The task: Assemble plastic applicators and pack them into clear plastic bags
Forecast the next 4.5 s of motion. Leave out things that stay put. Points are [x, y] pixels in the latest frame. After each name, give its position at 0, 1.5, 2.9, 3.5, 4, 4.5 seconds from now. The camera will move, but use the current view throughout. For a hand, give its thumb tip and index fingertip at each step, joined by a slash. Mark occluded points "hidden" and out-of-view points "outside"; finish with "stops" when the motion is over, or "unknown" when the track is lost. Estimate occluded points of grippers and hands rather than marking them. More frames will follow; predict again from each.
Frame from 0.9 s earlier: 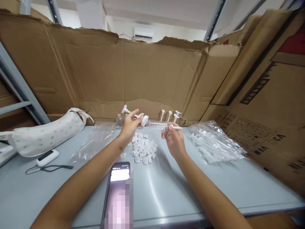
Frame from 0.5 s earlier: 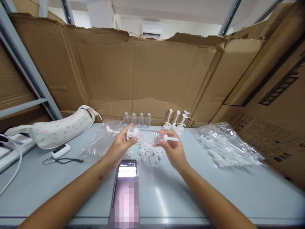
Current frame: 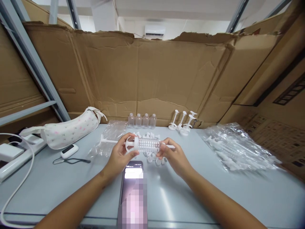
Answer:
clear ribbed applicator barrel with white nozzle: [148, 145] [186, 133] [139, 138] [152, 126] [139, 139] [156, 133]
white plunger with screw collar: [117, 142] [165, 136] [150, 160] [157, 146] [159, 145] [177, 137]
clear plastic bag: [109, 139] [109, 139] [109, 139] [112, 138] [108, 142] [60, 147]
left hand: [139, 151]/[135, 137] [132, 139]/[132, 134] [150, 159]/[155, 159] [117, 155]/[122, 147] [93, 154]/[102, 154] [42, 137]/[46, 148]
right hand: [161, 144]/[162, 148] [188, 130]/[181, 123] [152, 175]/[148, 161] [157, 157]/[158, 146] [160, 147]/[157, 144] [175, 138]/[175, 138]

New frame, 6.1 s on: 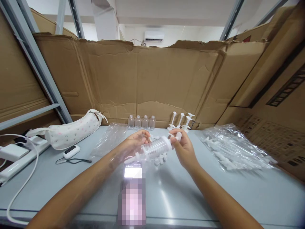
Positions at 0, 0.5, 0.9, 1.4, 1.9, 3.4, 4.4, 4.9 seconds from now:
clear ribbed applicator barrel with white nozzle: [154, 148] [138, 176] [141, 172] [156, 173] [161, 150] [167, 145] [163, 155] [164, 155]
white plunger with screw collar: [173, 140] [153, 153] [156, 143] [163, 145] [158, 136] [155, 136] [149, 153] [150, 153]
clear plastic bag: [125, 167] [137, 179] [149, 166] [160, 165] [155, 140] [163, 148] [161, 161] [160, 161]
handful of small white nozzle caps: hidden hidden hidden hidden hidden [138, 138] [135, 151] [139, 152]
left hand: [148, 140]/[148, 138] [158, 137]/[156, 134] [159, 117]/[155, 111] [155, 104]/[151, 103] [129, 117]/[130, 112] [137, 143]/[138, 141] [137, 152]/[138, 154] [143, 160]/[143, 162]
right hand: [172, 137]/[171, 134] [166, 154]/[157, 154] [172, 137]/[159, 132] [169, 180]/[144, 161] [164, 152]/[158, 146] [169, 147]/[165, 138] [165, 164]/[157, 149] [164, 167]/[155, 148]

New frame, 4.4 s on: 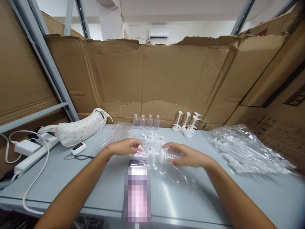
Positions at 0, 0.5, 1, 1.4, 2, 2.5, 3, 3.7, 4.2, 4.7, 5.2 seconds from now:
clear ribbed applicator barrel with white nozzle: [169, 155] [169, 155] [169, 158] [168, 154] [168, 152] [167, 151] [167, 145] [169, 147] [166, 155] [167, 153] [167, 145]
white plunger with screw collar: [154, 153] [155, 152] [158, 149] [157, 144] [165, 135] [163, 134] [163, 129] [162, 133] [156, 142] [157, 140] [163, 128]
clear plastic bag: [167, 160] [167, 161] [168, 161] [164, 158] [160, 142] [159, 141] [160, 136] [162, 142] [161, 155] [162, 153] [160, 137]
handful of small white nozzle caps: [140, 150] [144, 151] [155, 160] [175, 176] [170, 170] [170, 169] [167, 164] [173, 167] [176, 180] [176, 174] [168, 166]
few small white nozzle caps: hidden hidden hidden hidden hidden hidden hidden [145, 144] [135, 135] [129, 130] [152, 124]
left hand: [142, 151]/[143, 153] [148, 159]/[148, 160] [153, 152]/[154, 152] [147, 134]/[149, 133] [149, 144]/[151, 136] [155, 146]/[155, 141] [150, 148]/[152, 144] [145, 150]/[147, 149] [137, 136]/[139, 132] [131, 129]/[133, 126] [153, 149]/[153, 140]
right hand: [170, 163]/[163, 149] [170, 166]/[160, 147] [169, 167]/[162, 155] [168, 160]/[163, 151] [170, 152]/[163, 137] [166, 150]/[163, 141] [166, 145]/[166, 133] [166, 144]/[167, 138] [163, 157]/[164, 152] [164, 152]/[164, 147] [166, 145]/[165, 133]

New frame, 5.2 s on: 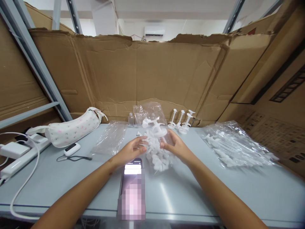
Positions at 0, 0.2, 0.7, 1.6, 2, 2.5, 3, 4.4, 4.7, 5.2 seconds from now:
clear ribbed applicator barrel with white nozzle: [161, 143] [161, 145] [161, 144] [162, 177] [161, 177] [161, 177] [160, 175] [155, 170] [158, 164] [221, 141]
white plunger with screw collar: [157, 126] [157, 129] [157, 127] [158, 157] [157, 157] [157, 157] [155, 156] [144, 155] [148, 148] [207, 127]
clear plastic bag: [154, 135] [152, 133] [152, 134] [154, 181] [154, 180] [155, 178] [154, 177] [152, 176] [151, 163] [219, 140]
handful of small white nozzle caps: [162, 163] [158, 161] [158, 162] [156, 210] [156, 210] [155, 208] [154, 205] [157, 196] [161, 187] [221, 159]
left hand: [147, 147]/[148, 138] [150, 148]/[148, 144] [149, 147]/[145, 146] [146, 144]/[144, 142] [142, 141]/[141, 134] [137, 140]/[141, 143] [139, 142]/[142, 138] [138, 136]/[135, 132] [131, 144]/[134, 129] [132, 138]/[133, 135]
right hand: [160, 143]/[159, 131] [157, 146]/[158, 130] [157, 144]/[158, 131] [157, 140]/[153, 140] [161, 137]/[159, 131] [163, 136]/[160, 139] [160, 138]/[160, 137] [151, 167]/[145, 147] [154, 158]/[150, 142] [214, 133]/[218, 126]

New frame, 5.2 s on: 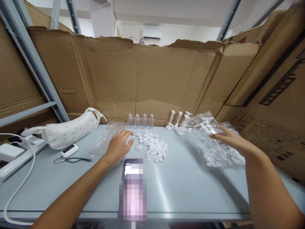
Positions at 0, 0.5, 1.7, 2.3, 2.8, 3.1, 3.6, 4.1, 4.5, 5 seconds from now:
clear plastic bag: [214, 140] [219, 142] stops
clear ribbed applicator barrel: [151, 120] [151, 120] [153, 124] [153, 143] [156, 150] [156, 147] [154, 153] [152, 153] [157, 156] [148, 144]
small white nozzle tip: hidden hidden [135, 135] [138, 143] [142, 147] [142, 144] [140, 150] [140, 150] [143, 151] [137, 145]
left hand: [133, 138]/[133, 136] [138, 148]/[141, 145] [136, 138]/[136, 133] [142, 146]/[142, 144] [141, 151]/[142, 150] [142, 151]/[146, 141] [140, 152]/[140, 151] [139, 153]/[141, 152] [140, 150]/[144, 147] [138, 148]/[138, 143]
right hand: [211, 134]/[213, 127] [210, 134]/[217, 127] [152, 128]/[155, 121] [157, 147]/[151, 141] [152, 156]/[151, 144] [152, 153]/[152, 143] [150, 156]/[150, 149] [152, 156]/[144, 156] [154, 145]/[150, 161] [164, 132]/[165, 132]

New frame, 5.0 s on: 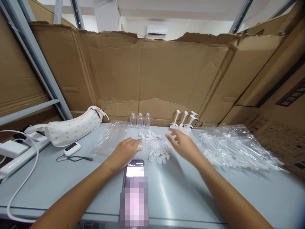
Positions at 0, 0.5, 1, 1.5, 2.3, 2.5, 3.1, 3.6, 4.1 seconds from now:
clear ribbed applicator barrel: [152, 145] [151, 142] [153, 139] [156, 145] [150, 142] [150, 142] [154, 142] [152, 142] [158, 137]
small white nozzle tip: [140, 146] [139, 145] [139, 145] [139, 150] [133, 146] [133, 144] [135, 145] [136, 145] [142, 135]
white plunger with screw collar: [190, 123] [189, 124] [183, 128] [185, 133] [178, 140] [177, 139] [179, 138] [172, 142] [179, 139]
left hand: [141, 149]/[141, 144] [140, 147]/[141, 142] [142, 147]/[143, 142] [148, 153]/[151, 142] [146, 148]/[146, 139] [145, 151]/[146, 137] [144, 149]/[151, 141] [144, 150]/[148, 138] [120, 155]/[125, 143]
right hand: [168, 133]/[169, 133] [184, 125]/[186, 128] [177, 129]/[173, 131] [180, 135]/[174, 134] [172, 141]/[169, 140] [170, 141]/[169, 145] [173, 139]/[167, 145] [173, 138]/[168, 142] [177, 136]/[175, 140]

